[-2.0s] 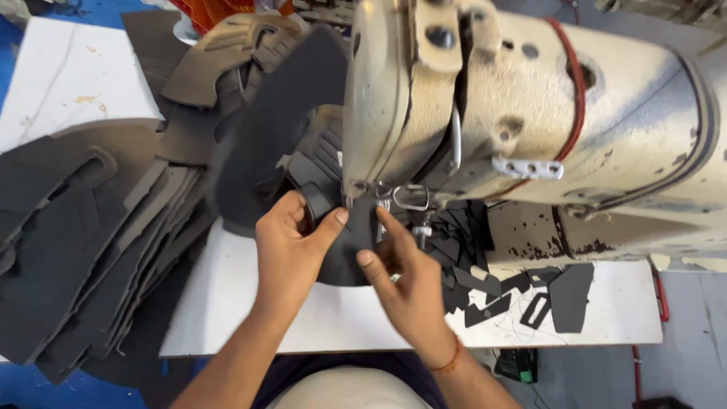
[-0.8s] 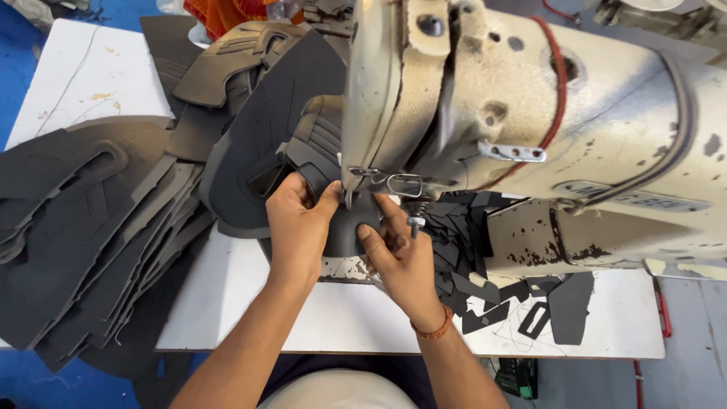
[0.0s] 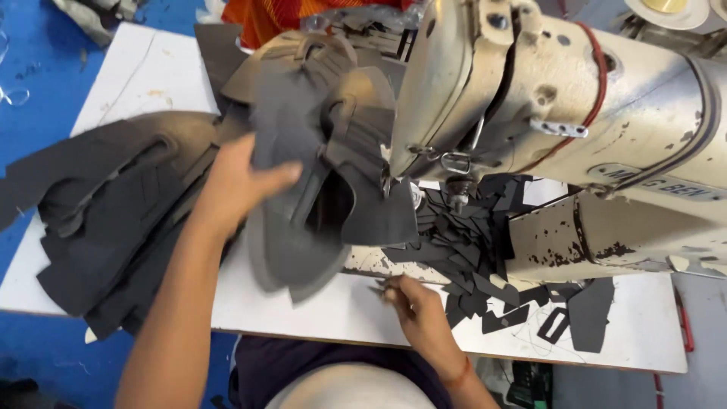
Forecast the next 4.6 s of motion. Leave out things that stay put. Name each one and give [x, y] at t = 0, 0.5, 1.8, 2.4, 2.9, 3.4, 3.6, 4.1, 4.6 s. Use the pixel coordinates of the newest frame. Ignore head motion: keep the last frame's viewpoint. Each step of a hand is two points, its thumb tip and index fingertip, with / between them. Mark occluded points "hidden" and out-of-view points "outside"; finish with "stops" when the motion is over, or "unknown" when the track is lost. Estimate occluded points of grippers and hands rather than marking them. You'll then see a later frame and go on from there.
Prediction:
dark grey stitched shoe upper: [316, 187] [300, 218] [353, 227] [350, 221] [351, 216] [350, 210] [350, 206] [333, 208] [321, 202]
green thread snips: [389, 293] [347, 255] [392, 274] stops
left hand: [294, 170]/[278, 147] [278, 264]/[273, 245] [371, 194]/[358, 196] [376, 185]/[374, 193] [373, 197]/[372, 185] [376, 181]/[374, 176] [385, 171]/[380, 169] [384, 226]/[380, 224] [381, 208]/[382, 211]
right hand: [387, 289]/[386, 287] [345, 238]/[331, 265] [399, 217]/[400, 193] [398, 212]/[401, 188] [394, 229]/[397, 203] [394, 217]/[401, 189] [397, 210]/[403, 188] [391, 215]/[403, 188] [389, 214]/[405, 187]

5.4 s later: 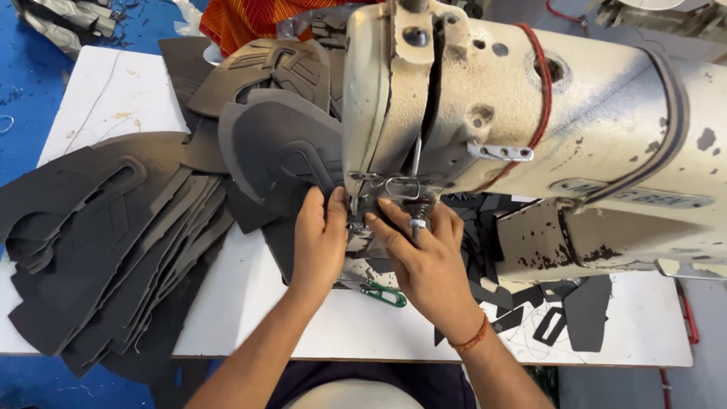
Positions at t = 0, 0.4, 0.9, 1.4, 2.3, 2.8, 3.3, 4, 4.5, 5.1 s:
dark grey stitched shoe upper: [298, 170] [295, 170] [302, 175] [303, 191] stops
dark grey flat shoe upper panel: [97, 204] [97, 204] [97, 204] [97, 204] [95, 185] [296, 303] [340, 327] [372, 349] [371, 350] [380, 356]
small black strip: hidden hidden hidden hidden hidden hidden [519, 283] [366, 364] [367, 373] [381, 374]
left hand: [344, 193]/[346, 211] [340, 191]/[348, 199] [347, 196]/[346, 219] [269, 214]/[254, 187] [191, 279]/[119, 229] [262, 348]/[253, 312] [307, 361]/[305, 345] [347, 381]/[348, 351] [353, 387]/[351, 355] [377, 392]/[383, 376]
right hand: [393, 247]/[370, 216] [402, 252]/[386, 224] [617, 283]/[661, 282] [377, 334]/[382, 328] [341, 368]/[350, 310] [470, 342]/[474, 320] [540, 316]/[535, 290] [380, 377]/[378, 350] [378, 390]/[391, 365] [396, 392]/[405, 373]

